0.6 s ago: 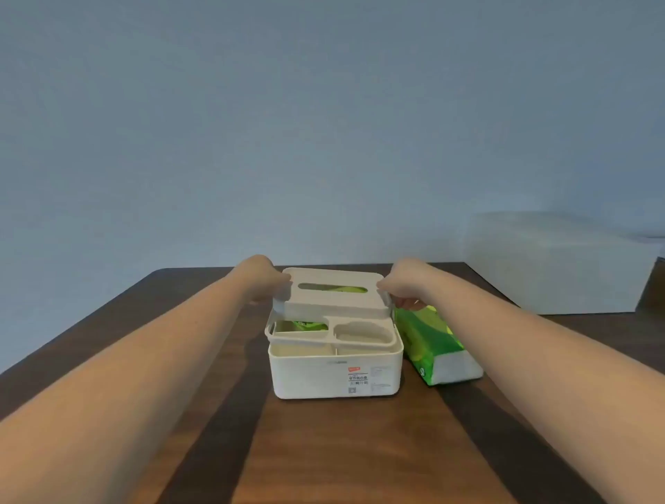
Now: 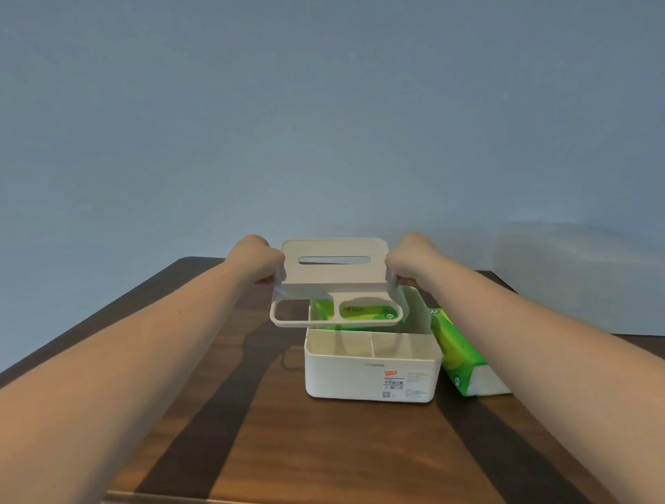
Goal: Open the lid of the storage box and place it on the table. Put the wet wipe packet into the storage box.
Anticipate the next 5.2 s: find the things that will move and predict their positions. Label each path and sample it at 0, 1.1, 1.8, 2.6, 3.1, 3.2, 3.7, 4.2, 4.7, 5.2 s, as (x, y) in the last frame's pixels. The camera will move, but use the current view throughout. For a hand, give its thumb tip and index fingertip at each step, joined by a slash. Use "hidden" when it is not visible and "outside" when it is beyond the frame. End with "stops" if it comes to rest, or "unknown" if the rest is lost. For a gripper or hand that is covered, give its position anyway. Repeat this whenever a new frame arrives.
white slotted lid: (336, 281) (243, 337) (249, 342) stops
flat green wipe packet: (355, 314) (355, 314) (355, 314) (364, 302) (349, 244) (338, 255) (318, 275) (333, 281) stops
full green wipe packet: (464, 355) (464, 355) (467, 357) (471, 358) (463, 294) (452, 270) (377, 280) (372, 305) (353, 306) (353, 306)
left hand: (273, 269)/(271, 266) (172, 327)/(170, 330) (209, 291)/(206, 298) (327, 286)/(320, 286) (307, 232)/(308, 237) (303, 239)/(303, 245) (302, 285)/(302, 284) (290, 288)/(290, 292) (247, 286)/(247, 292) (187, 307)/(187, 310)
right hand: (394, 286)/(394, 279) (280, 316)/(279, 319) (316, 272)/(310, 282) (428, 341)/(454, 303) (437, 284)/(455, 253) (426, 263)/(445, 225) (358, 294)/(339, 242) (357, 328)/(331, 281) (324, 269)/(324, 269) (253, 307)/(258, 286)

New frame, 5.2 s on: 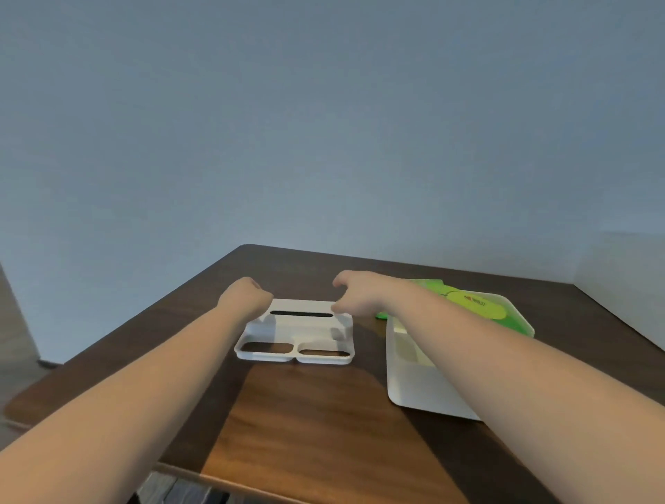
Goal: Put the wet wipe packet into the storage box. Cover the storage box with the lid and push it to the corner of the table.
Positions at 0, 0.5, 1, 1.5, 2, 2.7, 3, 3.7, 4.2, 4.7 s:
white slotted lid: (298, 329) (309, 326) (312, 332) (337, 282) (440, 315) (428, 322) (426, 323) (433, 315) stops
white storage box: (428, 374) (428, 374) (428, 374) (428, 374) (428, 374) (428, 374) (428, 374) (451, 380) stops
full green wipe packet: (483, 310) (483, 310) (483, 310) (483, 310) (483, 310) (483, 310) (483, 310) (504, 321) (513, 331) (524, 339)
left hand: (262, 296)/(261, 299) (254, 302)/(259, 301) (263, 316)/(262, 320) (287, 274)/(286, 277) (392, 295)/(397, 295) (392, 301)/(393, 294) (386, 302)/(387, 282) (412, 307)/(425, 308) (398, 326)/(422, 330) (410, 328)/(426, 327)
right hand: (334, 303)/(335, 280) (324, 305)/(335, 300) (341, 309)/(346, 304) (390, 263)/(392, 264) (522, 310)/(530, 317) (515, 324)/(510, 321) (515, 335)/(505, 319) (524, 312)/(506, 326) (538, 345)/(510, 330) (544, 353)/(517, 348)

